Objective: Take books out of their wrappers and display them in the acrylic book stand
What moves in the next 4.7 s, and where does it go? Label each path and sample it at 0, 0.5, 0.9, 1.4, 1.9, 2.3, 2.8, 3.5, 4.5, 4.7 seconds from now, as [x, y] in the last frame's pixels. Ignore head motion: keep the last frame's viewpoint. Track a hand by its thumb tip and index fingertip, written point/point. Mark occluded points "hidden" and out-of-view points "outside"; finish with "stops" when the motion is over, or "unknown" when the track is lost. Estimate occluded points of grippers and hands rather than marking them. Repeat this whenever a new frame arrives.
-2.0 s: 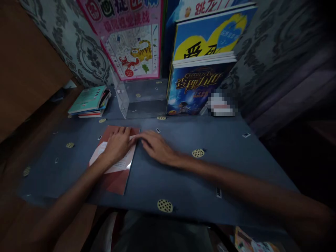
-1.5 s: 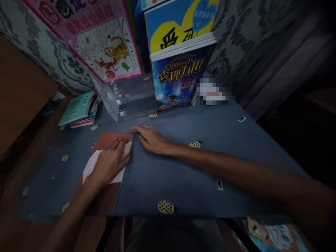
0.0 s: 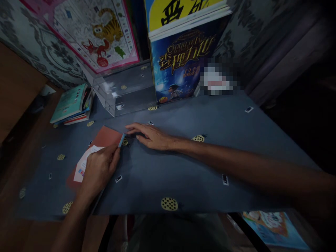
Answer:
reddish-brown picture puzzle book: [98, 163] [98, 164] [98, 164] [98, 164] [98, 164] [98, 163] [99, 164] [97, 165] [110, 148] [110, 147]
left hand: [119, 149]/[119, 154] [119, 149]/[120, 154] [119, 149]/[120, 154] [120, 150]/[122, 151] [119, 151]/[122, 149] [120, 151]/[122, 150] [120, 151]/[122, 149] [110, 160]/[114, 152] [107, 158]/[99, 152] [108, 158]/[100, 151]
right hand: [138, 137]/[123, 128] [138, 137]/[124, 128] [138, 137]/[124, 131] [138, 136]/[125, 129] [139, 135]/[123, 129] [140, 137]/[125, 133] [141, 134]/[124, 127] [136, 145]/[129, 145] [125, 127]/[121, 122] [125, 126]/[121, 121]

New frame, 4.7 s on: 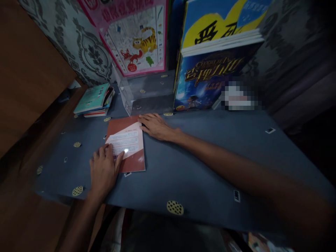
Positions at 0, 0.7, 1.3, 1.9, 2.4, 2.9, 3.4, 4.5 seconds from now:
left hand: [121, 152]/[114, 145] [133, 169]/[138, 160] [133, 168]/[138, 159] [131, 168]/[139, 160] [131, 169]/[138, 162] [134, 163]/[142, 155] [143, 128]/[146, 121] [113, 145]/[114, 137]
right hand: [140, 126]/[137, 120] [140, 127]/[138, 122] [147, 153]/[137, 151] [148, 155]/[137, 153] [147, 163]/[137, 165] [146, 177]/[146, 179] [147, 181]/[147, 180] [142, 175]/[135, 168]

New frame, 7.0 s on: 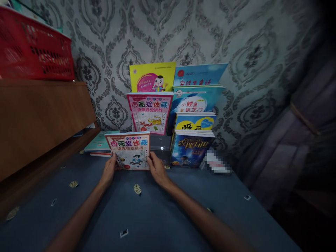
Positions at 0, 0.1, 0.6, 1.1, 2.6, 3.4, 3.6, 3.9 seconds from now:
reddish-brown picture puzzle book: [130, 151] [130, 151] [138, 137] [148, 130] [149, 105] [150, 111] stops
left hand: [116, 153]/[123, 157] [115, 153]/[123, 157] [123, 135]/[129, 142] unknown
right hand: [147, 157]/[145, 159] [147, 157]/[145, 159] [155, 144]/[152, 143] [163, 133]/[163, 137] [166, 112]/[164, 111] [163, 121]/[164, 110] [162, 123]/[167, 109] [162, 124]/[167, 109]

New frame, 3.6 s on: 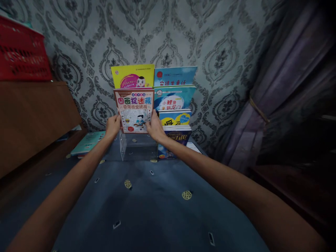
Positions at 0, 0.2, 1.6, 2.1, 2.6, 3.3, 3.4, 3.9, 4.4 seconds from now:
reddish-brown picture puzzle book: [135, 111] [135, 111] [128, 99] [131, 104] [134, 111] stops
right hand: [147, 121]/[151, 108] [147, 122]/[151, 108] [144, 114]/[147, 94] [147, 114]/[146, 101] [147, 120]/[146, 108] [146, 125]/[146, 115] [146, 125]/[146, 115] [145, 123]/[148, 113] [143, 124]/[146, 113]

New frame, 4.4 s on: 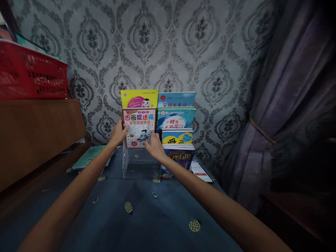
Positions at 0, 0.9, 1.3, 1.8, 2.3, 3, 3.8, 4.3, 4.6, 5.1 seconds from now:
teal paperback book: [88, 157] [88, 157] [88, 157] [88, 157] [88, 157] [94, 156] [95, 169] [112, 201] [111, 206] [120, 219]
left hand: [127, 126]/[126, 125] [126, 127]/[126, 126] [126, 128]/[126, 126] [126, 130]/[126, 127] [110, 151]/[108, 145] [97, 165]/[96, 159] [98, 179]/[96, 182] [133, 208]/[128, 213] [110, 185]/[107, 182] [106, 187]/[102, 189]
right hand: [147, 140]/[150, 130] [145, 143]/[147, 131] [145, 146]/[148, 134] [144, 155]/[146, 142] [139, 197]/[137, 180] [140, 202]/[134, 191] [139, 204]/[132, 199] [139, 199]/[132, 194] [136, 204]/[131, 197] [138, 201]/[132, 197]

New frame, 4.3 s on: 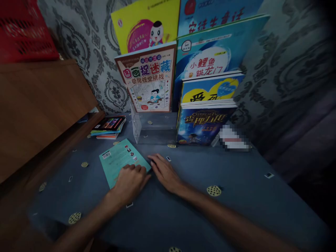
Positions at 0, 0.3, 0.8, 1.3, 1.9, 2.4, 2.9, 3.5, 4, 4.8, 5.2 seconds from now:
teal paperback book: [123, 164] [124, 168] [133, 178] [136, 181] [182, 196] [192, 190] [183, 204] [184, 193] [175, 191] [178, 191] [181, 191]
left hand: [146, 170]/[141, 173] [123, 149]/[121, 147] [120, 151]/[118, 153] [126, 154]/[124, 152] [162, 161]/[156, 164] [165, 170]/[166, 166] [174, 168]/[174, 163] [170, 172]/[173, 165] [160, 162]/[159, 168] [162, 164]/[160, 167] [171, 219]/[174, 187]
right hand: [151, 163]/[145, 158] [148, 167]/[143, 161] [151, 164]/[145, 161] [152, 166]/[147, 164] [195, 160]/[187, 159] [197, 170]/[191, 167] [193, 169]/[188, 165] [194, 172]/[187, 167] [179, 179]/[171, 169] [199, 169]/[186, 170] [200, 170]/[187, 171]

